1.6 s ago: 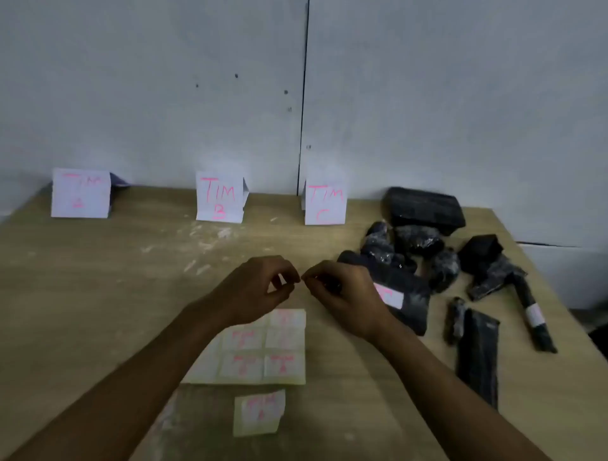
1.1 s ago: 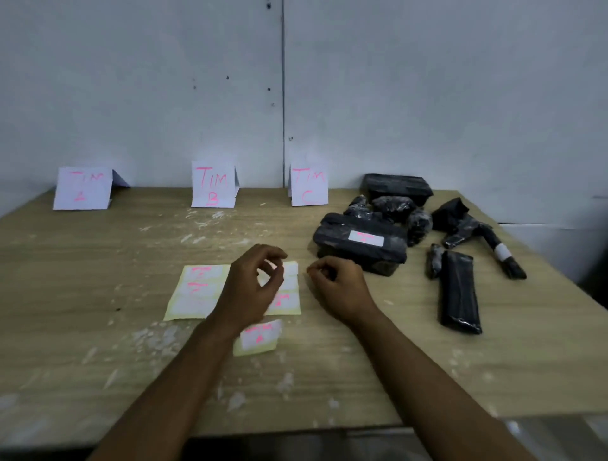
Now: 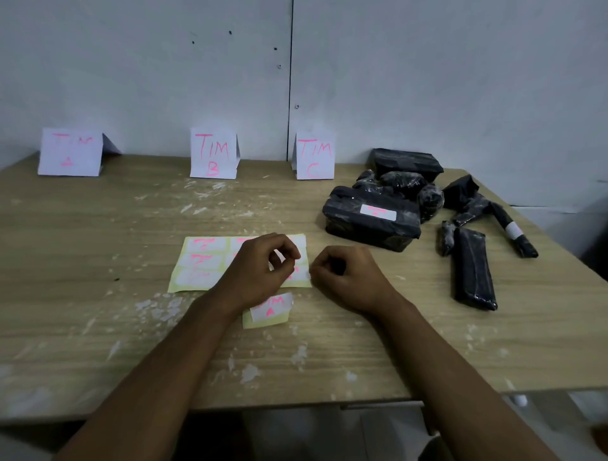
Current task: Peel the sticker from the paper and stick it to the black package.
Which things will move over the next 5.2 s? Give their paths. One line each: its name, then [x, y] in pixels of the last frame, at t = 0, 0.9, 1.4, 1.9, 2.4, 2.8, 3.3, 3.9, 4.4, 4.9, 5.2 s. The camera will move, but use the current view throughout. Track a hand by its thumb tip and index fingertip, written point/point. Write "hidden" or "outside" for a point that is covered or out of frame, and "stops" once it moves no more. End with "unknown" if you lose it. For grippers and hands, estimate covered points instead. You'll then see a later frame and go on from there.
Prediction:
small black cylindrical package: [446, 238] [446, 238] [446, 238] [446, 238] [449, 235] [441, 253] [411, 282] [360, 282] stops
long flat black package: [473, 267] [473, 267] [473, 263] [495, 264] [508, 269] stops
left hand: [290, 260]/[298, 260] [386, 258]/[393, 253] [394, 279]/[396, 271] [392, 280]/[396, 272] [398, 281]/[399, 274] [394, 279]/[397, 272] [391, 273]/[400, 254] [359, 259]/[364, 254] [354, 257]/[358, 251] [276, 266]/[286, 263] [264, 281]/[274, 278]
right hand: [314, 269]/[312, 272] [396, 274]/[394, 275] [438, 263]/[453, 234] [480, 271]/[486, 243] [448, 243]/[450, 231] [444, 261]/[444, 243] [401, 301]/[416, 269] [350, 307]/[360, 267] [350, 311]/[361, 273] [320, 294]/[327, 278] [274, 303]/[297, 301]

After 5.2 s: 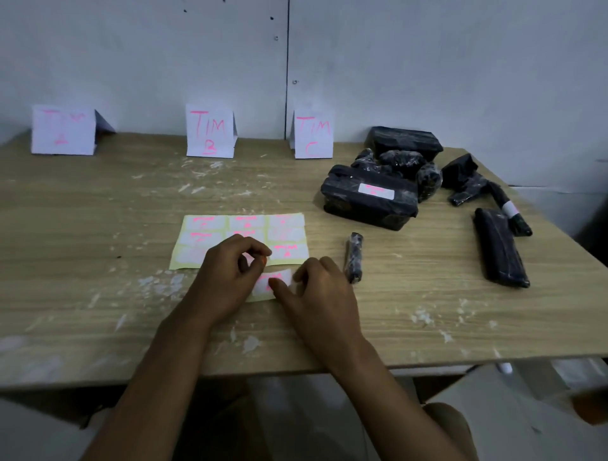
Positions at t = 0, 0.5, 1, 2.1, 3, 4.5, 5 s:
white sticker with pink writing: [270, 284] [274, 278] [285, 262] [288, 258] [304, 259] [303, 264] [314, 248]
small yellow backing paper: [267, 287] [272, 282] [281, 264] [285, 262] [276, 265] [265, 273] [267, 272]
left hand: [262, 258]/[272, 255] [263, 244]/[274, 244] [291, 274]/[288, 254] [286, 262]/[298, 266] [256, 256]/[258, 268] [278, 275]/[269, 242] [305, 256]/[312, 248]
right hand: [272, 279]/[295, 277] [293, 266]/[297, 274] [299, 264]/[307, 260] [297, 260]/[299, 256] [322, 258]/[316, 265] [315, 261]/[309, 273] [308, 255]/[308, 248]

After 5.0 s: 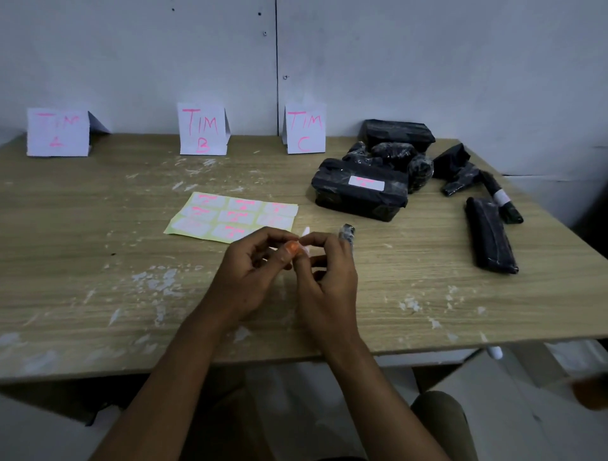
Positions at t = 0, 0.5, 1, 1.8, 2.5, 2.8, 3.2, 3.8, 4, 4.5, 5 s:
small black cylindrical package: [348, 240] [348, 240] [348, 240] [348, 240] [349, 246] [350, 246] [351, 246] [359, 247] [360, 246] [361, 246] [356, 247]
white sticker with pink writing: [304, 240] [340, 221] [355, 224] [354, 242] [355, 243] [350, 243] [349, 245] [358, 246] [360, 247] [360, 246] [353, 247]
small yellow backing paper: [260, 261] [264, 256] [268, 250] stops
left hand: [294, 246]/[302, 239] [331, 224]/[339, 213] [349, 225]/[356, 213] [342, 239]/[342, 230] [340, 242]/[345, 235] [343, 240]/[346, 234] [342, 245]/[339, 245] [352, 249]/[355, 237] [349, 251]/[359, 237] [353, 262]/[365, 243] [352, 256]/[357, 234]
right hand: [298, 246]/[297, 239] [330, 236]/[338, 216] [362, 220]/[367, 226] [362, 241]/[372, 229] [357, 239]/[368, 229] [354, 229]/[368, 227] [356, 232]/[367, 230] [368, 240]/[366, 234] [370, 243]/[365, 239] [369, 243]/[364, 240] [362, 239]/[365, 231]

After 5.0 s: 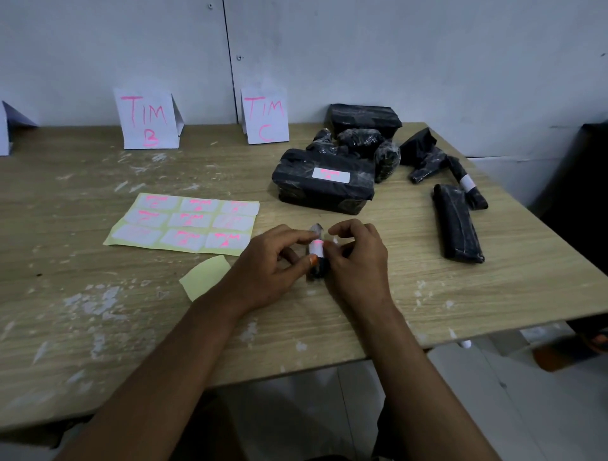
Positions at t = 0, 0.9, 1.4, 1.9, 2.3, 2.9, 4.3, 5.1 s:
small black cylindrical package: [316, 252] [309, 255] [307, 256] [304, 258] [295, 258] [293, 259] [292, 260] [289, 256]
white sticker with pink writing: [316, 248] [312, 247] [307, 248] [304, 249] [294, 251] [293, 251] [292, 251] [288, 248]
left hand: [315, 258]/[320, 234] [312, 255]/[313, 236] [309, 253]/[312, 228] [317, 268]/[306, 233] [297, 271]/[300, 229] [289, 273]/[297, 232] [291, 272]/[299, 233] [295, 274]/[300, 223]
right hand: [326, 238]/[329, 230] [321, 243]/[325, 229] [312, 244]/[317, 231] [309, 245]/[310, 235] [303, 250]/[299, 246] [303, 257]/[296, 235] [310, 260]/[303, 273] [319, 258]/[305, 231]

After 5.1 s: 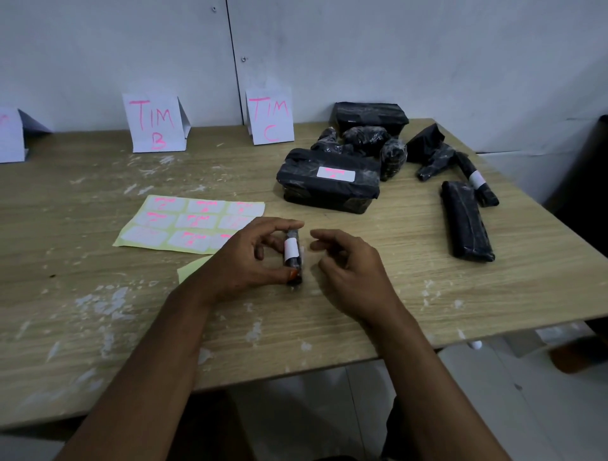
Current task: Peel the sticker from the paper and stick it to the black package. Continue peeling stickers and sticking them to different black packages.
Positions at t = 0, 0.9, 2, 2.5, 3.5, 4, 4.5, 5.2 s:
small black cylindrical package: [293, 256] [294, 254] [311, 229] [302, 209] stops
white sticker with pink writing: [292, 248] [292, 247] [310, 227] [299, 207] stops
yellow sheet of stickers: [192, 224] [192, 224] [192, 224] [192, 224] [200, 227] [221, 231] [225, 235] [199, 249]
white sticker with pink writing: [222, 240] [222, 240] [222, 240] [222, 240] [222, 240] [247, 256] [257, 256] [248, 263]
left hand: [300, 274]/[305, 223] [294, 268]/[301, 225] [288, 248]/[301, 221] [275, 238]/[284, 230] [230, 243]/[233, 224] [218, 259]/[194, 230] [233, 274]/[210, 227] [242, 258]/[228, 240]
right hand: [323, 258]/[310, 230] [318, 264]/[301, 256] [319, 234]/[323, 234] [314, 211]/[324, 198] [258, 269]/[245, 250] [262, 269]/[259, 250] [265, 265]/[263, 238] [269, 262]/[257, 252]

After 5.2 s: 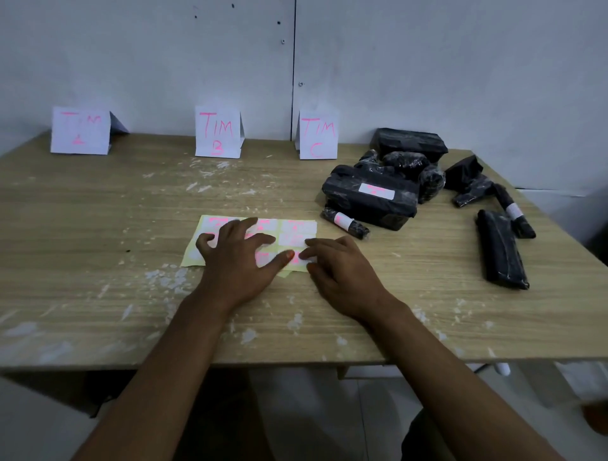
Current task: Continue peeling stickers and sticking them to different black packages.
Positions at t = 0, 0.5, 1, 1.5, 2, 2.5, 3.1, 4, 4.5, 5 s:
white sticker with pink writing: [296, 259] [296, 259] [296, 259] [294, 259] [293, 259] [304, 251] [312, 238] [314, 239] [323, 235] [329, 229]
left hand: [291, 254]/[275, 239] [282, 257]/[287, 244] [284, 263]/[280, 222] [261, 254]/[275, 220] [267, 254]/[278, 224] [270, 253]/[280, 223] [274, 255]/[296, 232] [275, 256]/[295, 234] [276, 256]/[295, 236] [275, 257]/[292, 248]
right hand: [311, 263]/[301, 252] [323, 257]/[319, 248] [295, 253]/[288, 241] [280, 252]/[273, 249] [291, 250]/[289, 250] [317, 241]/[309, 246] [321, 233]/[312, 239] [316, 229]/[312, 223] [326, 220]/[321, 211] [327, 240]/[327, 211]

